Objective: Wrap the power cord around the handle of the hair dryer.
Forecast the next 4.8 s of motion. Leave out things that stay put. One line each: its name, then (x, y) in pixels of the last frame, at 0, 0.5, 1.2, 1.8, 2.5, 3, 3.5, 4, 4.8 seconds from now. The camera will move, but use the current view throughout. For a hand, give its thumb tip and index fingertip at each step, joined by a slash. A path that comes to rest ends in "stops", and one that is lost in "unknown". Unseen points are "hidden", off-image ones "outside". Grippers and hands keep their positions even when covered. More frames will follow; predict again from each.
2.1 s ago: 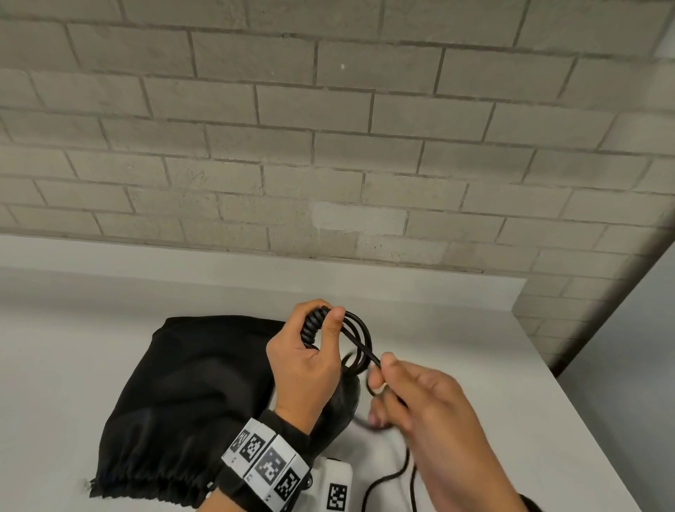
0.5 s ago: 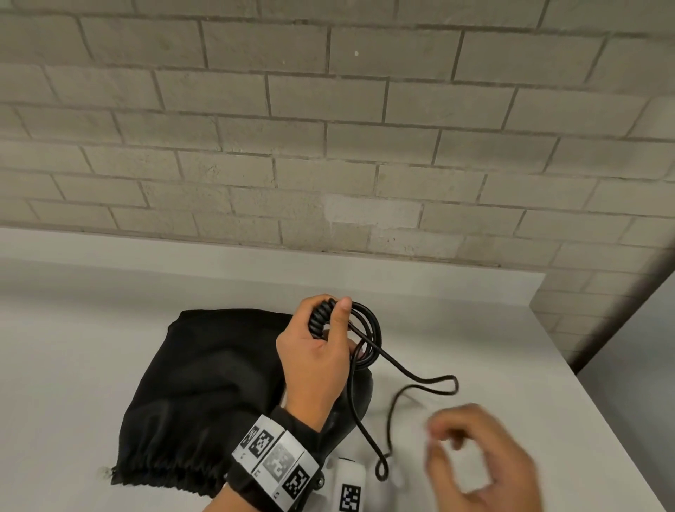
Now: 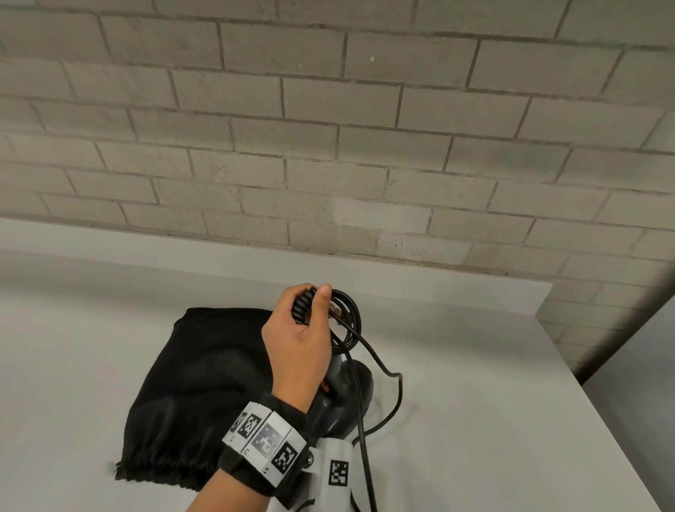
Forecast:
black hair dryer: (343, 399) (350, 405) (349, 407) (356, 418) (352, 426) (350, 419) (350, 419) (355, 422) (360, 418)
black power cord: (334, 319) (349, 327) (351, 330) (365, 339) (370, 356) (360, 340) (364, 330) (363, 330) (372, 329)
left hand: (325, 288)/(325, 293) (343, 297)/(339, 299) (346, 300)/(344, 300) (364, 310)/(362, 309) (378, 329)/(372, 324) (360, 315)/(354, 314) (358, 310)/(365, 322) (351, 303)/(350, 342) (361, 300)/(361, 300)
right hand: (234, 496)/(227, 503) (441, 456)/(430, 435) (439, 456)/(435, 422) (387, 322)/(379, 320) (371, 311)/(366, 311) (362, 365)/(357, 349) (372, 345)/(386, 328) (373, 348)/(365, 341) (387, 357)/(377, 349)

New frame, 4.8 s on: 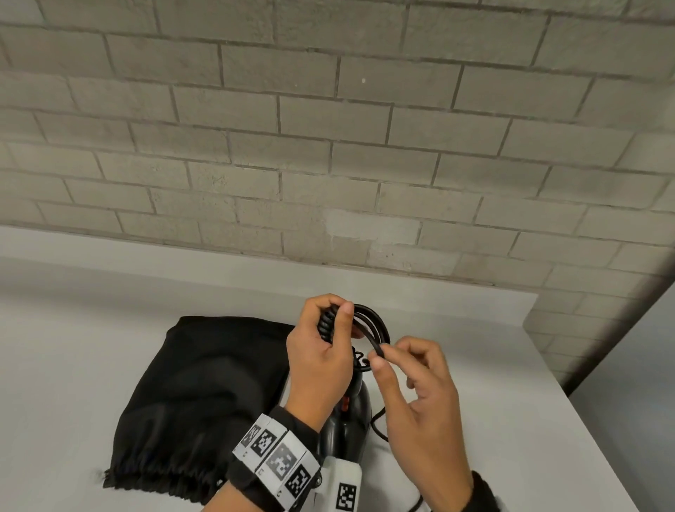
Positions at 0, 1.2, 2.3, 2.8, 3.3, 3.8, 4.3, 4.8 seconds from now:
black power cord: (360, 334) (343, 328) (349, 337) (344, 331) (352, 335) (348, 329) (354, 336) (358, 339)
left hand: (349, 306)/(349, 307) (328, 297)/(330, 300) (337, 305)/(336, 310) (335, 302)/(333, 302) (344, 306)/(343, 306) (337, 306)/(335, 304) (345, 311)/(344, 307) (357, 316)/(353, 304)

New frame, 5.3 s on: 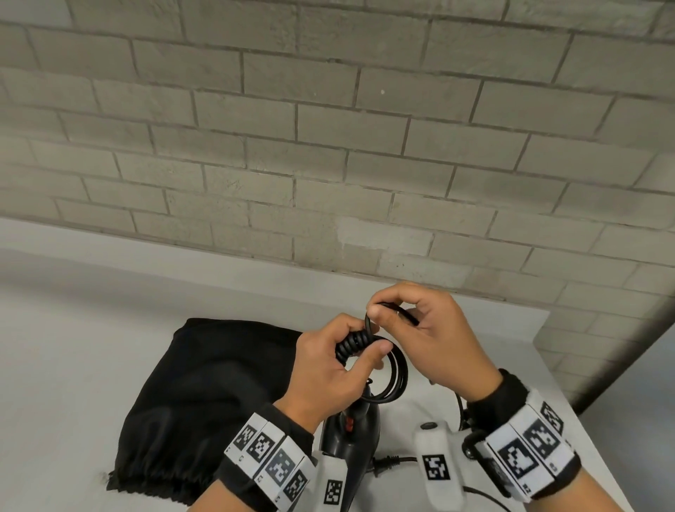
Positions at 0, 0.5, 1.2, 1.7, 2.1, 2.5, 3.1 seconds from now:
black power cord: (378, 365) (370, 361) (365, 347) (371, 351) (380, 358) (382, 353) (375, 348)
left hand: (387, 341)/(375, 333) (367, 329)/(356, 313) (356, 315)/(363, 323) (361, 316)/(366, 328) (372, 324)/(375, 314) (377, 333)/(379, 321) (367, 321)/(368, 314)
right hand: (371, 308)/(367, 311) (380, 321)/(362, 336) (365, 362)/(389, 341) (376, 366)/(366, 381) (401, 375)/(384, 387) (400, 367)/(394, 366) (404, 372)/(400, 389)

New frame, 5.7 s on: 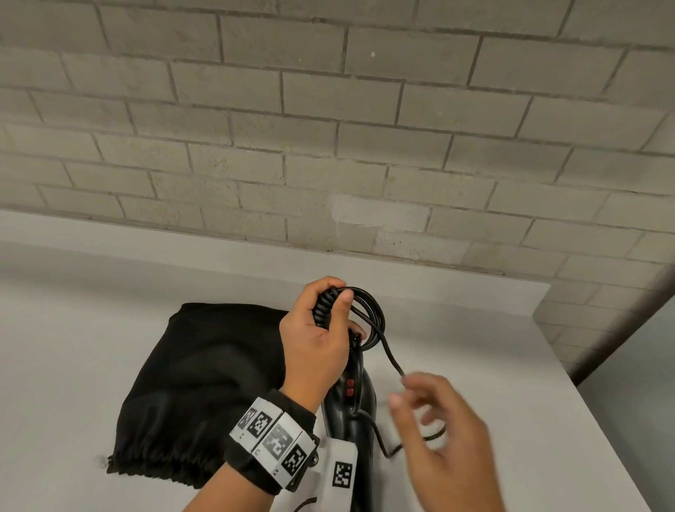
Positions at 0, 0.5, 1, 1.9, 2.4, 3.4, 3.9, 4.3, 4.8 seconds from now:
black hair dryer: hidden hidden hidden (357, 422) (356, 423) (355, 429) (358, 426) (371, 415) (359, 415)
black power cord: hidden hidden hidden (369, 335) (372, 338) (376, 348) (379, 339) (377, 327) (367, 329)

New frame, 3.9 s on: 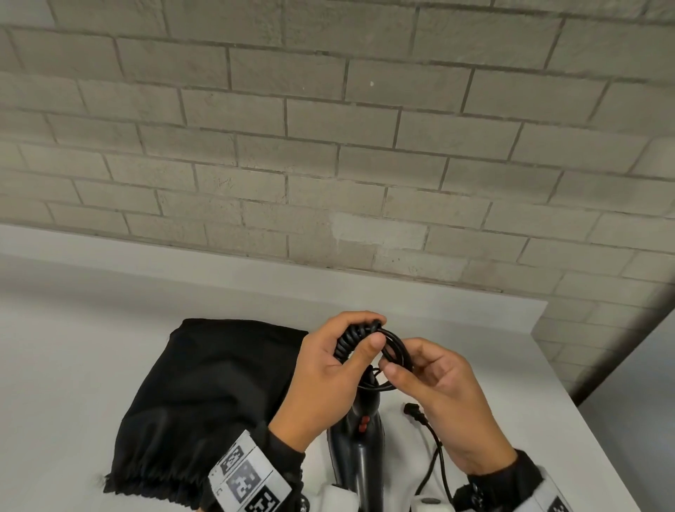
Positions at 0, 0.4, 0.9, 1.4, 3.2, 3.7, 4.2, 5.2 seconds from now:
black hair dryer: (358, 443) (370, 432) (359, 432) (359, 431) (357, 444) (355, 429) (361, 442) (360, 441)
black power cord: (379, 356) (376, 344) (367, 346) (368, 340) (383, 352) (359, 336) (386, 352) (386, 355)
left hand: (382, 331)/(381, 317) (374, 330)/(373, 319) (369, 316)/(367, 315) (366, 315)/(365, 314) (383, 326)/(375, 322) (354, 312)/(350, 308) (390, 327)/(382, 321) (388, 331)/(380, 324)
right hand: (388, 368)/(380, 351) (385, 356)/(382, 345) (393, 336)/(380, 370) (395, 366)/(374, 385) (378, 435)/(384, 421) unknown

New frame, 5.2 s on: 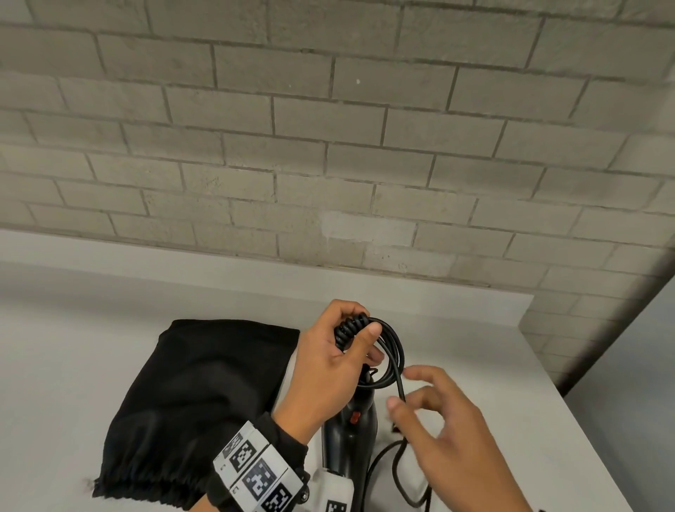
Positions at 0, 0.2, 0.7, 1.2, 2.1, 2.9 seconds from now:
black hair dryer: (350, 435) (348, 437) (352, 450) (355, 454) (353, 450) (355, 441)
black power cord: (374, 349) (368, 349) (382, 369) (380, 373) (373, 354) (370, 344)
left hand: (376, 326)/(368, 320) (369, 323)/(362, 317) (409, 362)/(387, 338) (384, 342)/(382, 338) (374, 330)/(379, 332) (373, 320)/(368, 303)
right hand: (386, 399)/(399, 381) (391, 379)/(395, 390) (392, 302)/(391, 307) (381, 325)/(372, 320) (369, 376)/(376, 360) (385, 371)/(381, 368)

